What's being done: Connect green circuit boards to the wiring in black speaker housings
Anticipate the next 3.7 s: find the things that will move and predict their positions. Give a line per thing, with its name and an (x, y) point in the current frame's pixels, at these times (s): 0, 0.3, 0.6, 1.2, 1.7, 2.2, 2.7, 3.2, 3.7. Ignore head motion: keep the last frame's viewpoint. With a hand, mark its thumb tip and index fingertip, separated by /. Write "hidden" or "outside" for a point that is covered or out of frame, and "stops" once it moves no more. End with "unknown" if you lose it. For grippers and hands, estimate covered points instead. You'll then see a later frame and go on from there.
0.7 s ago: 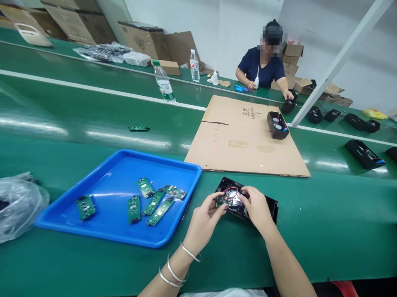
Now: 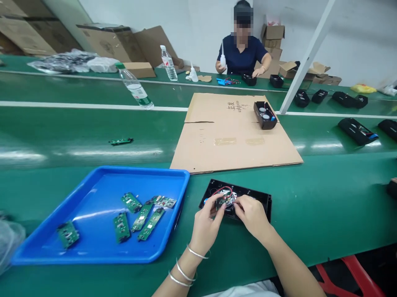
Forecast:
black speaker housing: (236, 203) (236, 203) (236, 203) (236, 203) (236, 203) (236, 203) (259, 200) (338, 188) (340, 186)
green circuit board: (223, 201) (224, 201) (224, 202) (225, 204) (224, 203) (218, 202) (243, 210) (331, 182) (332, 179)
left hand: (225, 206)/(224, 195) (224, 207)/(224, 197) (225, 208)/(225, 198) (226, 209)/(226, 200) (225, 208)/(228, 200) (219, 207)/(220, 199) (234, 228)/(235, 206) (240, 189)/(238, 190) (236, 190)/(237, 194)
right hand: (236, 203)/(232, 206) (235, 203)/(233, 209) (236, 203)/(234, 209) (235, 205)/(234, 212) (234, 204)/(231, 211) (248, 227)/(253, 184) (274, 218)/(276, 191) (340, 207)/(359, 196) (260, 126)/(262, 121)

